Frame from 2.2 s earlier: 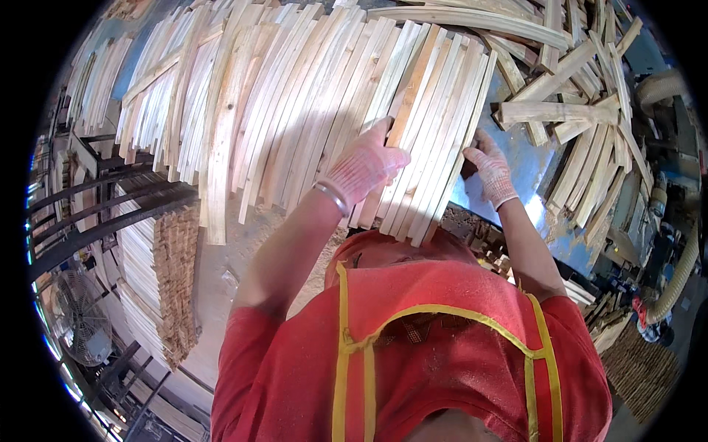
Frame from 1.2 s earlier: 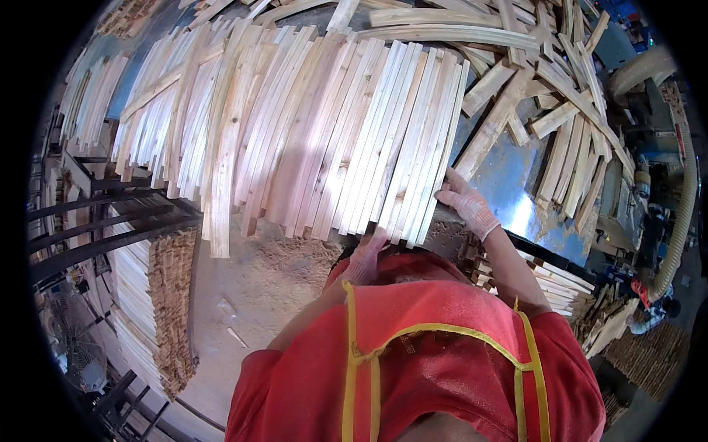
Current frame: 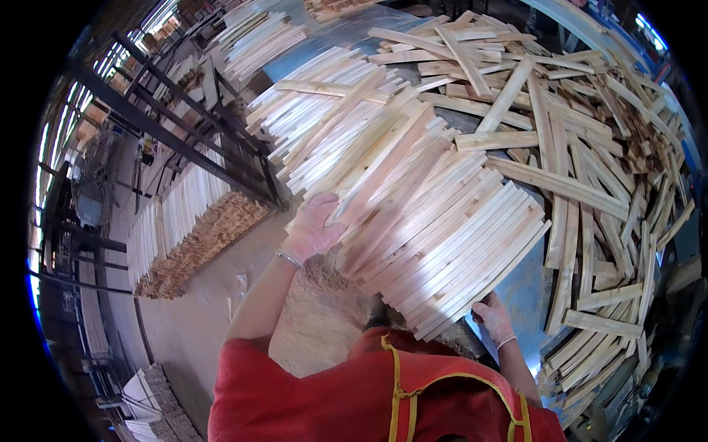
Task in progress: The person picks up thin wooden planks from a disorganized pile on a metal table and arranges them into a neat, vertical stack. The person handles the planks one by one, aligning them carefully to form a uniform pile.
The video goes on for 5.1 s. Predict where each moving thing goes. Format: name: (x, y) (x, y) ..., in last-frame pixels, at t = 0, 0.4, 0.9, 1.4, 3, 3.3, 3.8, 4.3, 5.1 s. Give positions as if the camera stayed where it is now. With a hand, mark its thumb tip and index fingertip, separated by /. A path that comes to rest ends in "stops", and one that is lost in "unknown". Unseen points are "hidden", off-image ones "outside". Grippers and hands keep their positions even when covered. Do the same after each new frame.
row of aligned wooden planks: (393, 188) (393, 188) (393, 188) (394, 187) (359, 143) (336, 132) (320, 113) stops
thin curved wooden plank: (494, 282) (497, 283) (495, 286) (499, 283) (460, 212) (395, 185) (410, 160) stops
long tan wooden plank: (330, 119) (330, 119) (330, 119) (330, 119) (330, 119) (330, 119) (285, 65) (298, 76) hidden
flat yellowish wooden plank: (330, 91) (330, 91) (330, 91) (330, 91) (330, 91) (330, 91) (330, 91) (330, 91) (332, 56)
wide pale wooden plank: (371, 160) (374, 146) (384, 155) (370, 157) hidden hidden hidden hidden hidden
left hand: (342, 227)/(336, 204) (345, 217)/(332, 174) (367, 220)/(359, 178) (348, 196)/(334, 174) (332, 171)/(325, 136) (308, 136)/(303, 109) (289, 102)/(279, 93) (284, 99)/(295, 108) (301, 68)/(308, 59)
right hand: (473, 305)/(475, 290) (481, 306)/(484, 293) (481, 302)/(487, 290) (476, 307)/(480, 295) (443, 227)/(449, 244) (400, 182)/(411, 197) (438, 197)/(459, 193) (301, 105)/(309, 108) (366, 152)/(389, 147)

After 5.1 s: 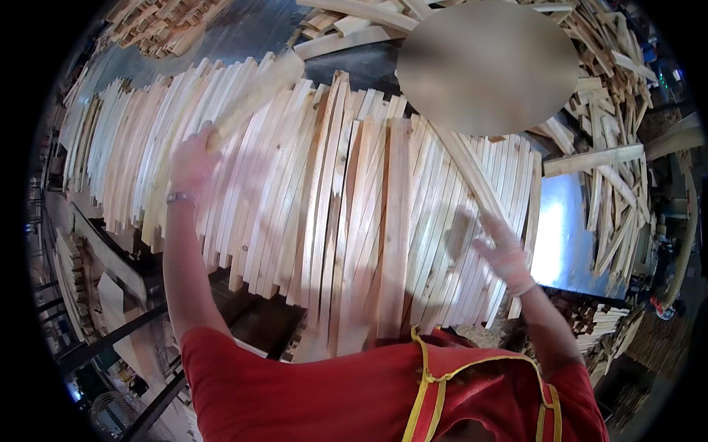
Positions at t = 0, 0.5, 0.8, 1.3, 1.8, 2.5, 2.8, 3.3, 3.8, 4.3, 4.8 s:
thin curved wooden plank: (532, 227) (532, 227) (532, 227) (510, 213) (519, 215) (522, 223) (492, 214) (464, 213) (464, 213) hidden hidden
grooved tan wooden plank: (467, 168) (467, 168) (461, 158) (437, 156) (493, 211) (528, 213) (506, 211) hidden hidden hidden hidden
slender pale wooden plank: hidden hidden hidden hidden hidden hidden (563, 122) (592, 157) (578, 176) (496, 212) hidden
broad pinkish wooden plank: hidden hidden hidden hidden hidden (595, 156) (595, 156) (595, 156) (595, 156) (544, 175) (523, 229)
left hand: (214, 151)/(211, 127) (295, 235)/(289, 227) (395, 255)/(368, 222) (454, 209)/(429, 182) (489, 314)/(469, 290) (508, 292)/(510, 264) (488, 292)/(493, 266) (490, 268)/(490, 238) (500, 266)/(495, 238) (494, 265)/(490, 235) (510, 258)/(499, 230)
right hand: (472, 242)/(481, 213) (343, 246)/(349, 199) (488, 201)/(492, 176) (503, 237)/(515, 207) (505, 266)/(505, 229) (539, 220)/(527, 221) (521, 226)/(515, 234) (581, 154)/(590, 138) (580, 210)/(580, 195) (541, 214)/(552, 186) (518, 308)/(507, 280)

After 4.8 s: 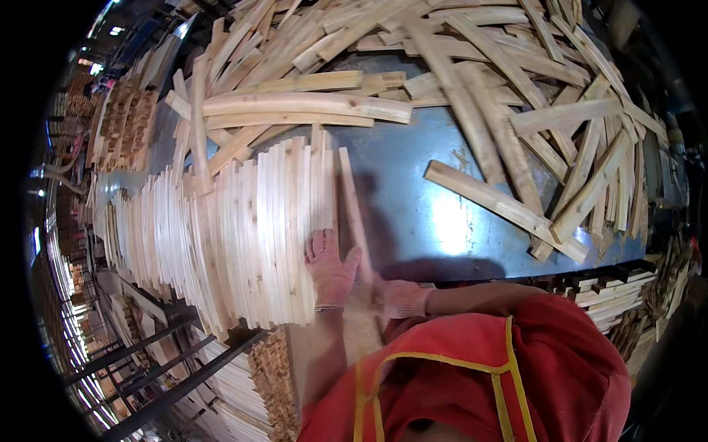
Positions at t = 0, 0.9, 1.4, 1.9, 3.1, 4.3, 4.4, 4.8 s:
bark-edged wooden plank: (506, 208) (383, 225) (348, 230) (348, 230) hidden hidden hidden hidden
curved light wooden plank: (459, 99) (459, 99) (395, 126) (430, 158) (477, 231) (367, 215) hidden hidden
knotty yellow wooden plank: (506, 138) (506, 138) (506, 138) (452, 189) (457, 150) (330, 184) (352, 173) (367, 222)
left hand: (358, 254)/(328, 229) (351, 247)/(335, 227) (355, 258)/(337, 228) (355, 258)/(339, 229) (381, 248)/(358, 219) (349, 238)/(358, 232) (384, 240)/(388, 235) (393, 244)/(371, 214)
right hand: (372, 309)/(371, 276) (366, 209)/(384, 197) (433, 164)/(427, 138) (471, 226)/(482, 175) (473, 168)/(436, 164) (380, 251)/(380, 252) (390, 278)/(386, 268) (445, 93)/(437, 65)

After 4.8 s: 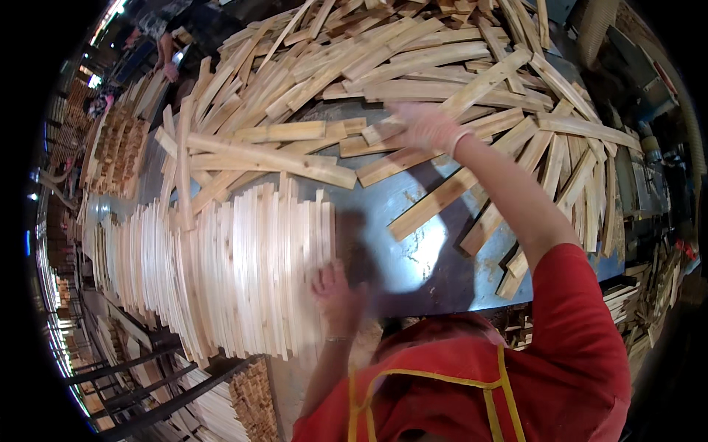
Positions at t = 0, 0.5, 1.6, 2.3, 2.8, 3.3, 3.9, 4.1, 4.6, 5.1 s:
orange-tan wooden plank: (440, 147) (416, 200) (416, 191) (352, 271) hidden hidden hidden hidden hidden hidden
cream wooden plank: (589, 129) (589, 129) (531, 157) (423, 235) (362, 256) (359, 254) hidden hidden hidden hidden
straight light wooden plank: hidden hidden hidden (554, 214) (554, 214) (507, 233) (418, 258) (395, 275) (373, 256) (373, 256)
yellowish wooden plank: hidden hidden hidden hidden (543, 259) (543, 259) (477, 237) (420, 276) (382, 250) (382, 250)
narrow tan wooden plank: hidden hidden hidden (484, 175) (484, 175) (484, 175) (484, 175) (484, 175) (476, 164) (441, 256)
left hand: (356, 284)/(334, 258) (388, 293)/(362, 260) (370, 279)/(351, 251) (435, 323)/(416, 301) (380, 306)/(353, 277) (401, 306)/(379, 273) (414, 305)/(399, 278) (397, 320)/(394, 304) (387, 314)/(380, 289) (387, 315)/(378, 290)
right hand: (396, 141)/(389, 113) (421, 233)/(420, 213) (531, 150)/(544, 155) (409, 251)/(434, 217) (381, 272)/(384, 240) (480, 272)/(506, 245) (472, 223)/(483, 203) (424, 275)/(435, 250) (457, 165)/(464, 139) (437, 263)/(443, 234)

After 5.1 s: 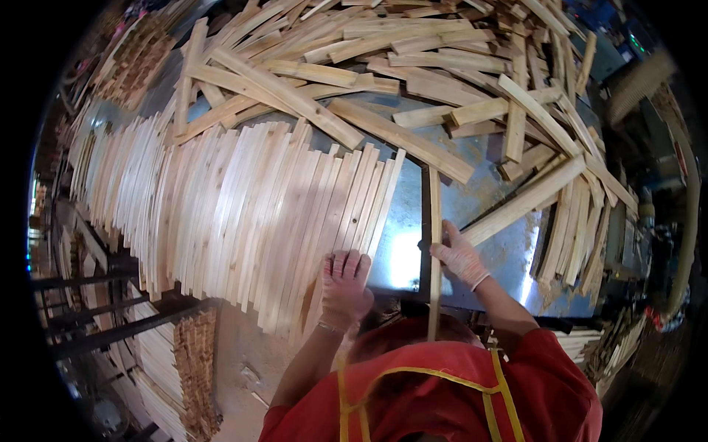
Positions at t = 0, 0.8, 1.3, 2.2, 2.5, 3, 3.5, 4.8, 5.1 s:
narrow tan wooden plank: (435, 243) (387, 226) hidden hidden hidden hidden hidden hidden hidden
broad brownish wooden plank: (404, 138) (398, 133) (385, 235) (379, 250) hidden hidden hidden hidden hidden
flat tan wooden plank: hidden (551, 162) (551, 162) (457, 212) (396, 226) hidden hidden hidden hidden
long pale wooden plank: (522, 202) (522, 202) (522, 202) (522, 202) (515, 218) (409, 235) (396, 228) hidden hidden
smooth light wooden plank: hidden hidden hidden hidden hidden (562, 218) (503, 224) hidden hidden
golden wooden plank: hidden hidden hidden hidden hidden hidden hidden (308, 185) (167, 211)
left hand: (366, 286)/(365, 258) (372, 293)/(373, 263) (388, 283)/(374, 251) (387, 281)/(375, 246) (390, 280)/(379, 245) (395, 282)/(390, 250) (385, 288)/(385, 258) (320, 263)/(314, 241) (169, 266)/(162, 253)
right hand: (430, 247)/(441, 224) (432, 172)/(439, 149) (382, 317)/(387, 289) (438, 246)/(449, 237) (466, 218)/(485, 203) (393, 294)/(395, 270) (487, 238)/(511, 217) (389, 223)/(403, 187) (399, 266)/(431, 237)

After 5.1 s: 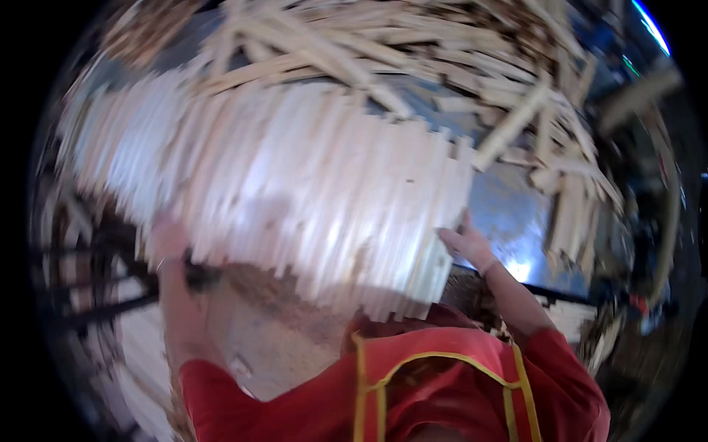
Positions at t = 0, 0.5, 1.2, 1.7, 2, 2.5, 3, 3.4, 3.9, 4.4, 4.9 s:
brown-stained wooden plank: (365, 238) (365, 238) (358, 244) (381, 210) (328, 185) (191, 188) (191, 188) (191, 188) (191, 188) hidden hidden
bundle of pale wooden planks: hidden hidden (431, 222) (431, 222) (431, 222) (432, 218) (457, 210) (446, 209) (468, 32) (290, 181) (289, 183)
left hand: (179, 225)/(172, 209) (326, 281)/(304, 252) (327, 306)/(339, 307) (364, 251)/(361, 235) (292, 276)/(284, 245) (238, 274)/(219, 276) (386, 276)/(370, 270) (415, 210)/(377, 201) (389, 105)/(308, 42) (228, 187)/(233, 168) (238, 168)/(232, 167)
right hand: (440, 235)/(463, 213) (493, 139)/(513, 135) (457, 274)/(458, 254) (506, 242)/(525, 228) (460, 279)/(458, 258) (456, 231)/(460, 213) (485, 209)/(486, 201) (474, 214)/(476, 211) (522, 115)/(523, 91) (359, 212)/(371, 185) (315, 216)/(337, 214)

